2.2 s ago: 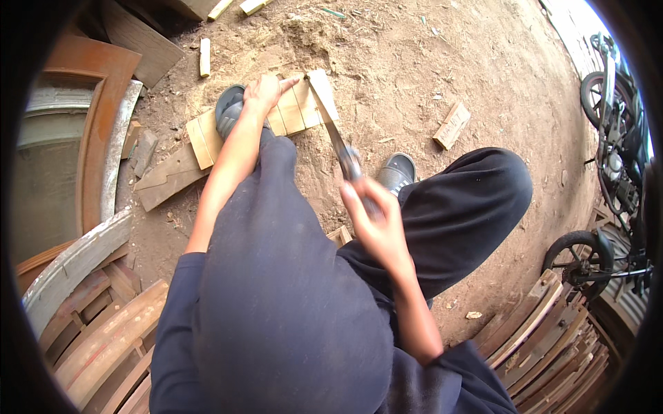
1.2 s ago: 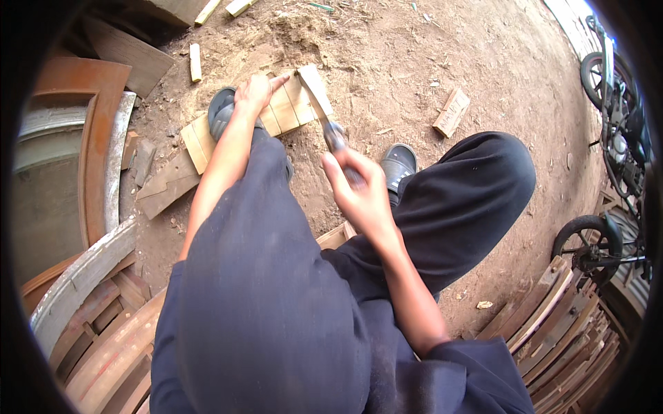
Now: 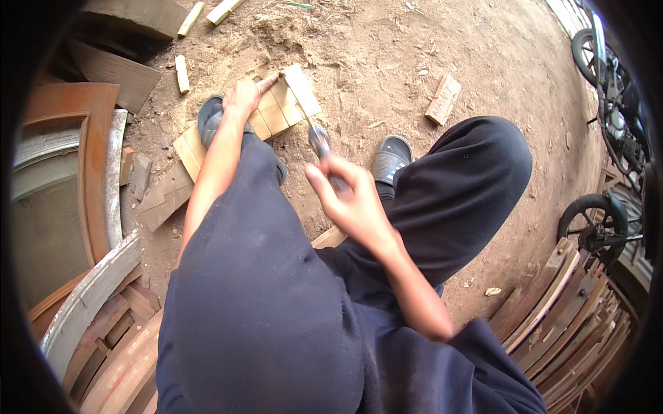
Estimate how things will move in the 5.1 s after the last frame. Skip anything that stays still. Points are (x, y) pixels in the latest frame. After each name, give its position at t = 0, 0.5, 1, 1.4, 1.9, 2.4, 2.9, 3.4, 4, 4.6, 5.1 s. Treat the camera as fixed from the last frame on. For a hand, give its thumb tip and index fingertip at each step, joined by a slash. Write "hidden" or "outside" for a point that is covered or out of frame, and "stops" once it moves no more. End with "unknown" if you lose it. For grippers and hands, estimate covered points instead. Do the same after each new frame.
hand saw with dark handle: (316, 134) (348, 197) (326, 153) (328, 137) (327, 159) (350, 201) (329, 137) (344, 184) (333, 135) (344, 196) (326, 149)
right hand: (316, 179)/(327, 190) (343, 239)/(352, 252) (317, 194)/(333, 208) (325, 181)/(336, 194) (325, 207)/(342, 221) (343, 251)/(356, 264) (320, 195)/(336, 214) (342, 228)/(356, 245) (332, 190)/(346, 206) (337, 234)/(349, 250) (324, 185)/(337, 202)

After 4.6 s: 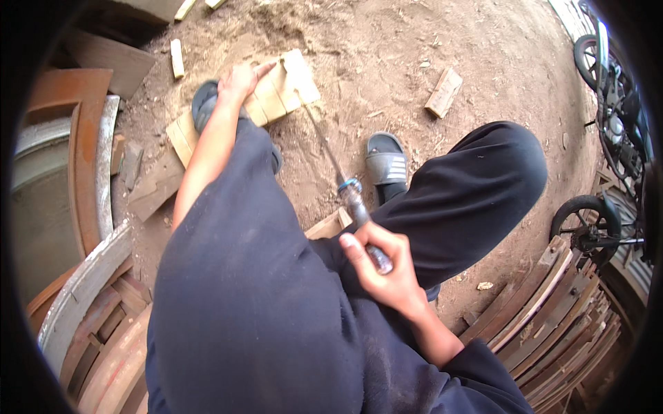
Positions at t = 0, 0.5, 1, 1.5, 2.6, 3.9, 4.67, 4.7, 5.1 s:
hand saw with dark handle: (346, 185) (329, 136) (316, 131) (335, 166) (312, 109) (349, 180) (353, 194) (348, 193) (356, 193)
right hand: (338, 224)/(351, 241) (326, 173)/(339, 192) (311, 182)/(321, 193) (334, 216)/(348, 229) (309, 155)/(327, 170) (342, 218)/(359, 235) (336, 228)/(350, 241) (340, 242)/(352, 253) (350, 235)/(365, 250)

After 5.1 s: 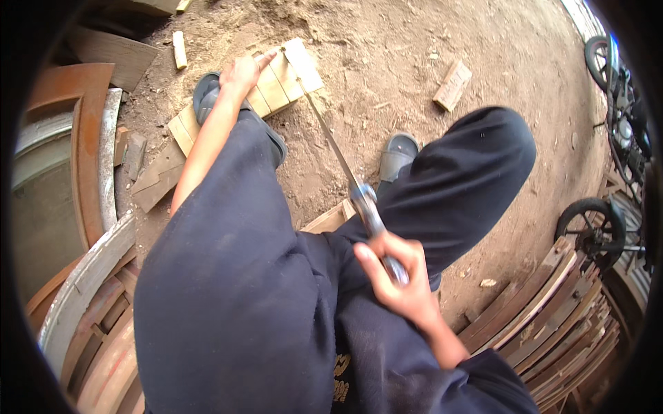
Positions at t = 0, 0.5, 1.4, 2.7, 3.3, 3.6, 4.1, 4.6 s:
hand saw with dark handle: (358, 188) (326, 133) (324, 124) (350, 173) (316, 105) (342, 153) (317, 102) (339, 154)
right hand: (351, 232)/(365, 248) (321, 184)/(331, 194) (323, 175)/(339, 193) (342, 224)/(354, 235) (313, 153)/(326, 170) (336, 192)/(347, 207) (314, 157)/(325, 167) (338, 205)/(349, 219)

